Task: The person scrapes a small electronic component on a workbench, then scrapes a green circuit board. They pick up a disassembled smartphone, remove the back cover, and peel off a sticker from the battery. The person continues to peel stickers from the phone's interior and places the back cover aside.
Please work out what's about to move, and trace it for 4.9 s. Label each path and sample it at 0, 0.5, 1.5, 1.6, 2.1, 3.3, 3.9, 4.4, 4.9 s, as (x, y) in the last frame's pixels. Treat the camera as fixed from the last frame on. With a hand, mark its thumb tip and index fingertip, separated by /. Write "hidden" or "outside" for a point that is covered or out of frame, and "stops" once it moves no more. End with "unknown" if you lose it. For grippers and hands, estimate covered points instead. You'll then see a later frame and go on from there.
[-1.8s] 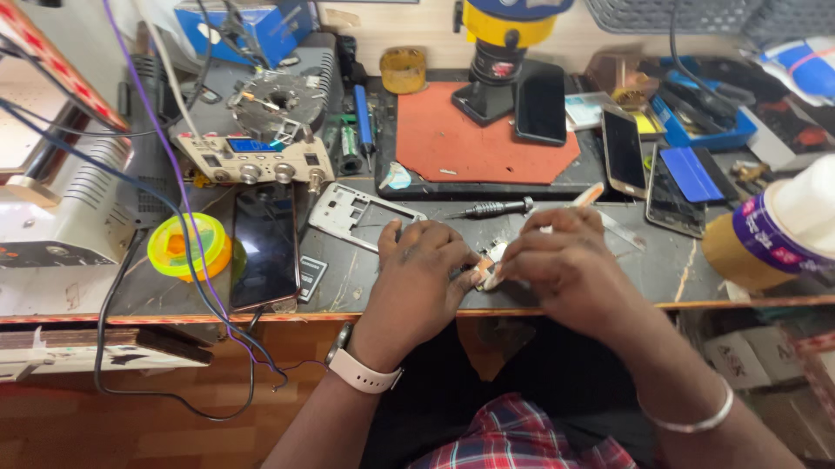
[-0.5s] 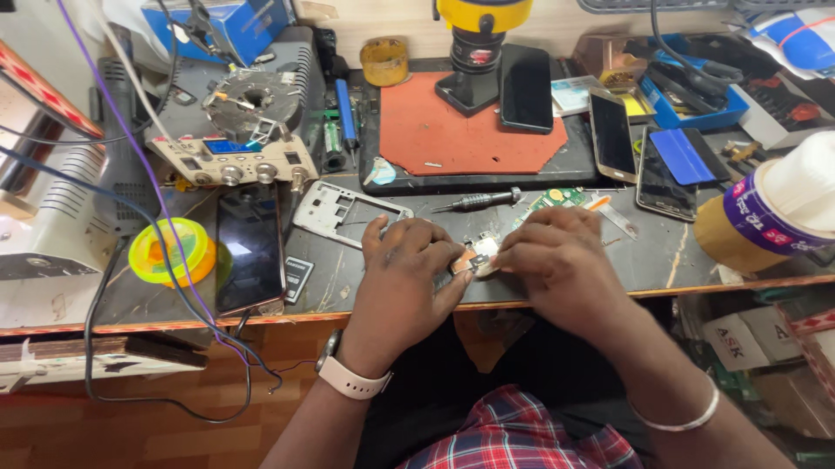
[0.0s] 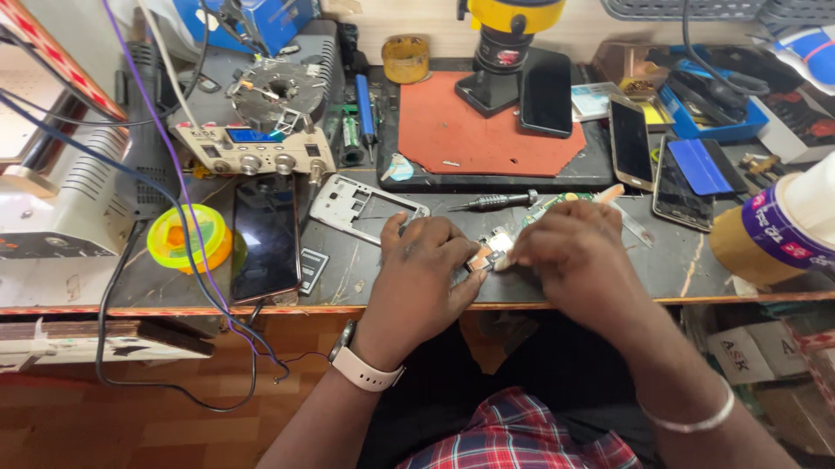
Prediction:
orange and white toothbrush: (558, 227) (543, 218) (567, 222) (566, 228) (599, 230) (540, 219) (611, 223) (598, 249) (607, 249)
left hand: (481, 277)/(475, 255) (483, 267)/(470, 208) (483, 273)/(478, 253) (484, 271)/(482, 248) (484, 294)/(480, 226) (479, 279)/(476, 225) (494, 288)/(473, 229) (478, 291)/(470, 238) (499, 306)/(483, 235)
right hand: (539, 255)/(520, 259) (512, 244)/(498, 243) (533, 255)/(520, 253) (539, 261)/(521, 262) (560, 243)/(546, 238) (512, 247)/(496, 247) (556, 222)/(549, 218) (549, 243)/(545, 236) (555, 241)/(554, 229)

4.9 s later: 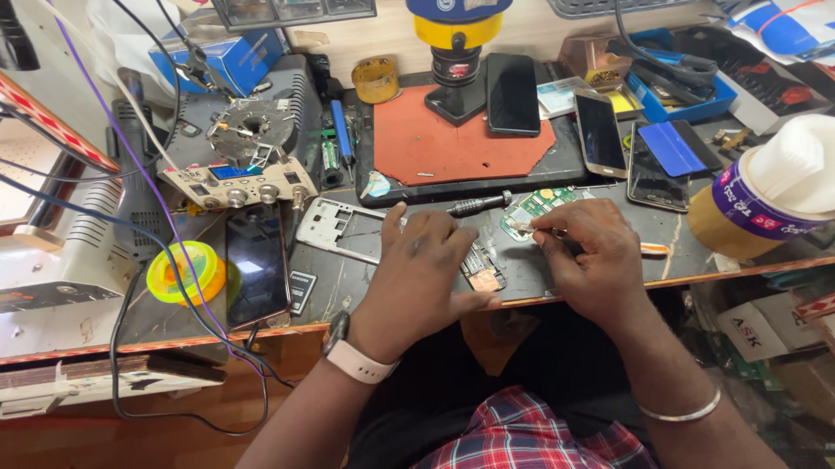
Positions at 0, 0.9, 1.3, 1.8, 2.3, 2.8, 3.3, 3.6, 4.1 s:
orange and white toothbrush: (591, 240) (590, 244) (530, 243) (529, 226) (549, 239) (569, 245) (546, 230) (539, 228) (539, 227)
left hand: (492, 307)/(470, 239) (475, 299)/(451, 259) (479, 294)/(459, 263) stops
right hand: (540, 237)/(538, 226) (537, 246)/(534, 234) (500, 271)/(483, 266) (495, 262)/(486, 257) (512, 264)/(498, 264) (534, 260)/(513, 259) (518, 254)/(496, 257) (515, 257)/(498, 257) (519, 248)/(504, 246)

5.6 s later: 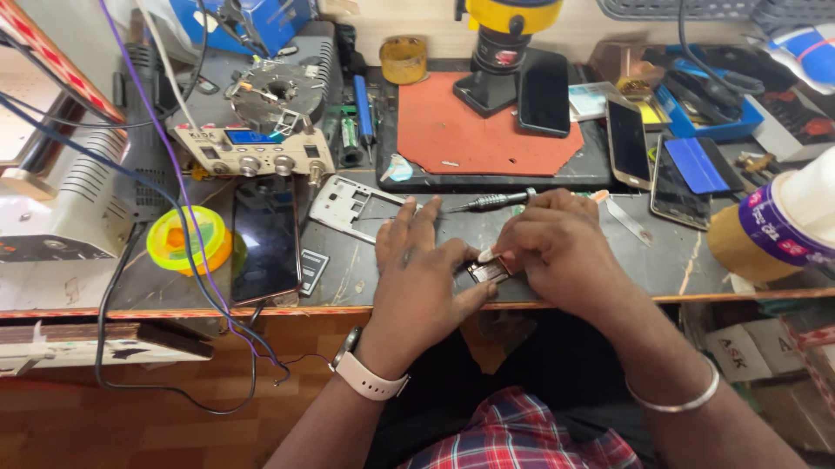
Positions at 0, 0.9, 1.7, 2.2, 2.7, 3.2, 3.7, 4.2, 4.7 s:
small phone logic board with copper and silver shields: (491, 270) (496, 265) (474, 251) (486, 263) (492, 267) (493, 263) (490, 263) (499, 264) (500, 268)
orange and white toothbrush: (545, 227) (616, 244) (614, 252) (589, 240) (551, 228) (549, 228) (541, 228) (558, 232) (576, 240)
left hand: (491, 292)/(471, 258) (489, 283)/(464, 249) (457, 241)/(438, 249) (480, 288)/(464, 257) (484, 284)/(470, 255) (486, 280)/(460, 253) (486, 280)/(455, 222) (488, 279)/(475, 244) (488, 283)/(469, 255)
right hand: (510, 258)/(500, 256) (573, 252)/(567, 239) (562, 243)/(561, 232) (544, 246)/(538, 237) (522, 246)/(509, 246) (517, 250)/(507, 249) (506, 252)/(494, 251) (524, 253)/(506, 247) (531, 246)/(520, 247)

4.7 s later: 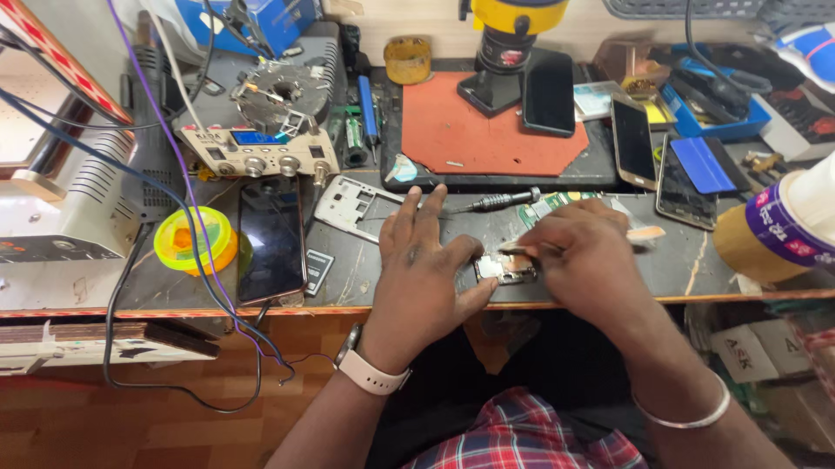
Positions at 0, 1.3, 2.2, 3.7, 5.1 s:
orange and white toothbrush: (581, 240) (583, 250) (617, 252) (579, 253) (607, 227)
left hand: (492, 282)/(473, 254) (491, 287)/(471, 257) (499, 307)/(452, 276) (500, 298)/(468, 242) (491, 269)/(476, 239)
right hand: (535, 246)/(524, 246) (548, 269)/(530, 265) (564, 245)/(560, 237) (542, 273)/(527, 269) (568, 245)/(544, 241)

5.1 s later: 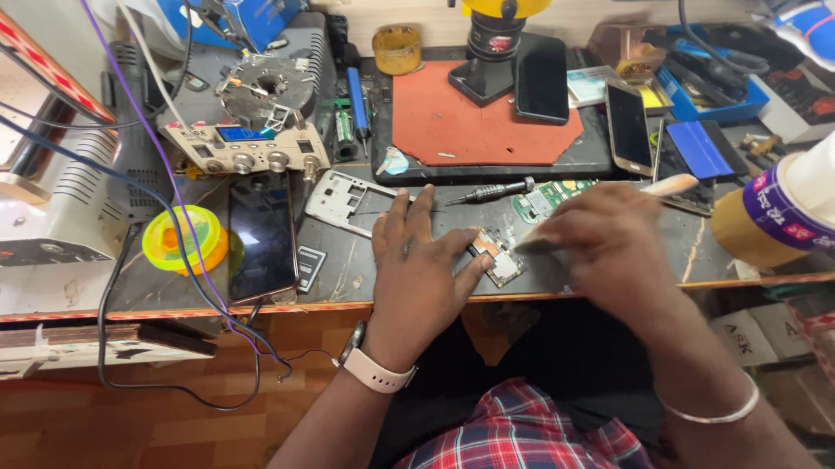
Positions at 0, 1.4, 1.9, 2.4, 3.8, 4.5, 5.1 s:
orange and white toothbrush: (603, 215) (541, 213) (561, 222) (552, 209) (616, 247) (591, 239) (575, 229)
left hand: (488, 260)/(472, 231) (504, 292)/(474, 243) (512, 289)/(473, 235) (512, 290)/(475, 234) (481, 281)/(485, 241) stops
right hand: (564, 234)/(540, 231) (506, 275)/(488, 256) (525, 249)/(509, 248) (516, 236)/(503, 235) (558, 238)/(553, 228) (549, 258)/(532, 247) (536, 252)/(515, 247)

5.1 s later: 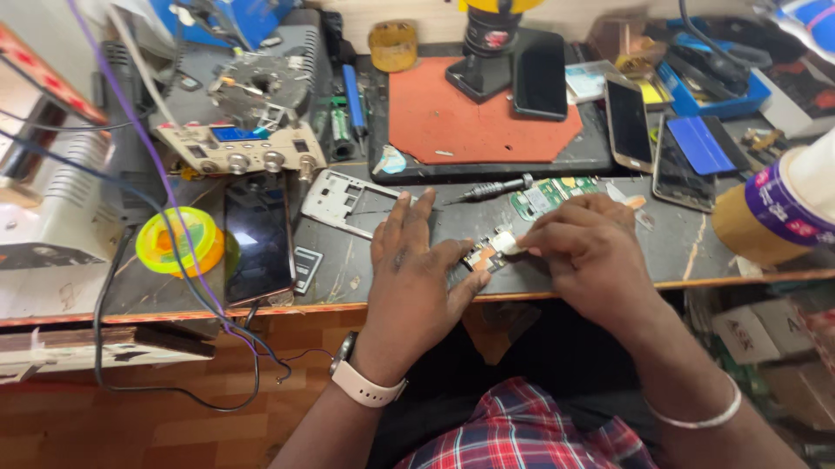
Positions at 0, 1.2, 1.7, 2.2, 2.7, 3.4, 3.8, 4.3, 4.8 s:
orange and white toothbrush: (575, 227) (542, 239) (559, 223) (572, 215) (576, 211) (557, 220) (635, 208) (550, 233) (542, 210)
left hand: (484, 277)/(469, 242) (484, 262)/(486, 226) (486, 263)/(490, 236) (483, 262)/(487, 234) (480, 261)/(484, 233) (481, 264)/(487, 233) (468, 259)/(480, 223) (489, 283)/(467, 246) (492, 279)/(469, 246)
right hand: (536, 251)/(515, 246) (530, 287)/(505, 282) (542, 261)/(519, 264) (542, 250)/(522, 254) (539, 249)/(518, 245) (541, 256)/(519, 263) (585, 213)/(567, 202) (525, 255)/(509, 256) (510, 249)/(496, 249)

